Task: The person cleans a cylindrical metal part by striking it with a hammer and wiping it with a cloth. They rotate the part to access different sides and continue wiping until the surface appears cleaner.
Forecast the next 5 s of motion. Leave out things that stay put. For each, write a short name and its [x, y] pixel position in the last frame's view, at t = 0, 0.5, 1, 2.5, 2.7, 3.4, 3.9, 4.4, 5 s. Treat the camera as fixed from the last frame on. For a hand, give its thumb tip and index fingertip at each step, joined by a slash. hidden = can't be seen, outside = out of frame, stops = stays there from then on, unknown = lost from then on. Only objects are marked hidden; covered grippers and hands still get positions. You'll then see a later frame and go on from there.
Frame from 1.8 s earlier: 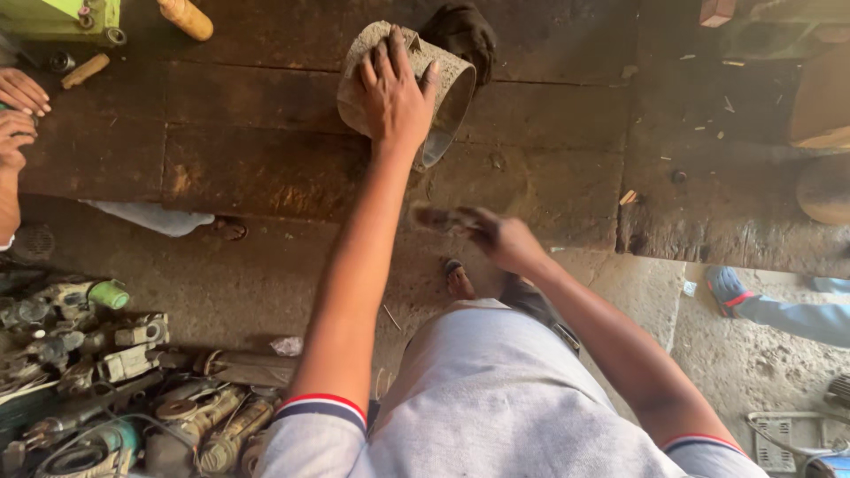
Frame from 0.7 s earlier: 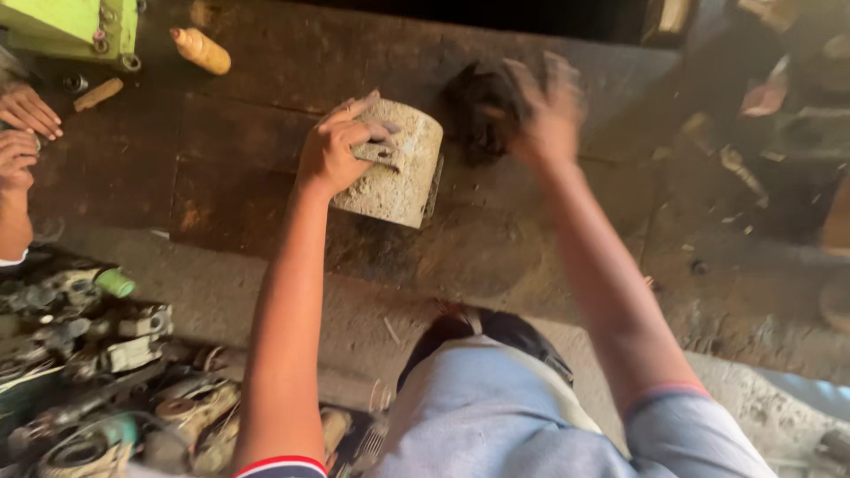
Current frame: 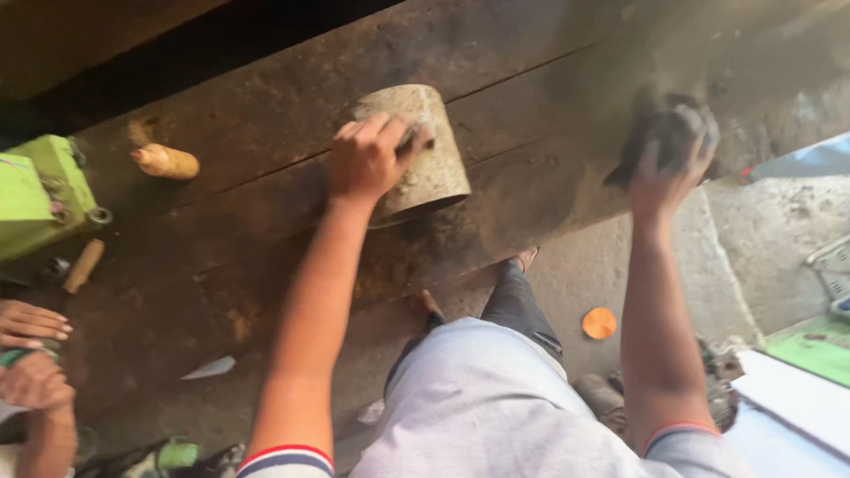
dirty cylindrical metal cover: [409, 153] [375, 162] [369, 162] [411, 178] [426, 161] [457, 125] [452, 126] [452, 126] [452, 134]
dark cloth rag: [667, 139] [362, 289] [485, 275] [615, 83] [809, 124] [636, 76] [821, 145] [558, 154] [585, 192]
left hand: [424, 131]/[405, 124] [337, 71]/[322, 94] [338, 79]/[319, 96] [476, 175]/[426, 159] [504, 143]/[452, 144] [532, 85]/[489, 84] [709, 151]/[686, 118] [492, 258]/[499, 240] [463, 221]/[431, 199]
right hand: [648, 144]/[673, 118] [382, 282]/[366, 266] [475, 291]/[472, 259] [583, 124]/[577, 104] [745, 136]/[757, 111] [603, 119]/[593, 98] [725, 132]/[723, 95] [507, 197]/[493, 167] [530, 201]/[532, 158]

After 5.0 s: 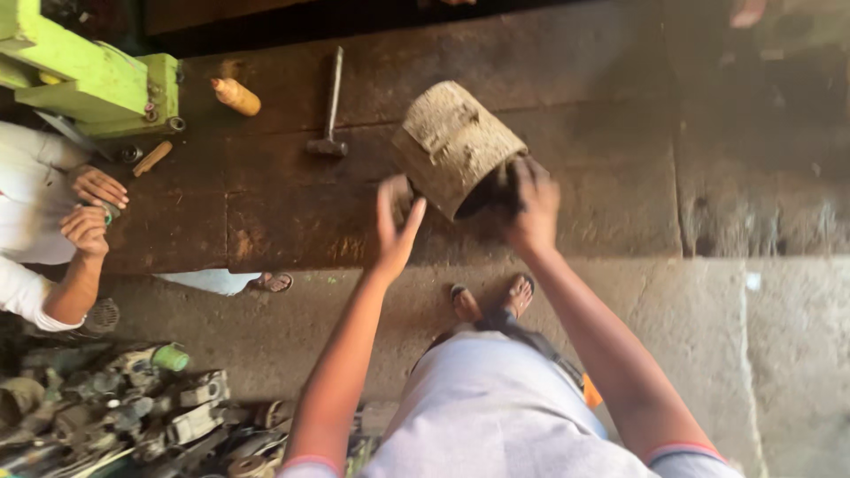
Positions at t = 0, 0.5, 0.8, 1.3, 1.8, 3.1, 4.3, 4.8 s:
dirty cylindrical metal cover: [457, 149] [457, 124] [479, 138] [496, 140] [479, 147] [472, 146] [456, 121] [458, 144]
dark cloth rag: [502, 189] [588, 211] [625, 223] [589, 210] [514, 241] [538, 221] [669, 204] [672, 211]
left hand: [420, 203]/[399, 179] [446, 138]/[383, 119] [556, 185]/[503, 166] [484, 109]/[464, 82] [461, 141]/[434, 118] [455, 139]/[432, 110] [419, 90]/[405, 64] [450, 103]/[445, 89]
right hand: [497, 213]/[501, 172] [613, 220]/[622, 189] [652, 230]/[665, 196] [580, 243]/[582, 209] [508, 230]/[523, 194] [568, 241]/[543, 222] [686, 222]/[698, 208] [705, 221]/[696, 212]

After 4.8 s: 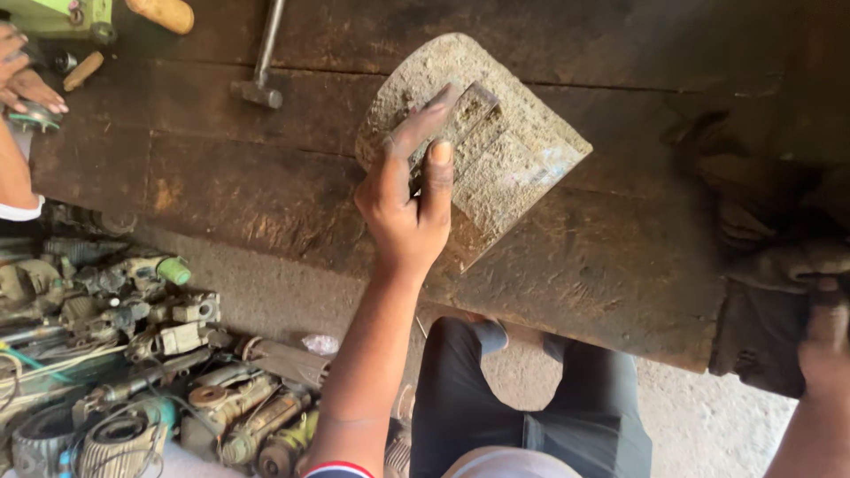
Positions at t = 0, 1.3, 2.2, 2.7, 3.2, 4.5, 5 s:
dirty cylindrical metal cover: [471, 149] [423, 241] [462, 330] [428, 272] [396, 278] [332, 319] [298, 322]
dark cloth rag: [777, 259] outside outside outside outside outside outside
left hand: [444, 145]/[438, 112] [314, 267]/[333, 189] [468, 359]/[433, 299] [425, 229]/[374, 214] [363, 218]/[334, 226] [329, 286]/[276, 260] [296, 304]/[262, 253]
right hand: [825, 292]/[816, 271] [820, 273]/outside outside outside outside [582, 307]/[621, 265] [826, 398]/[645, 238]

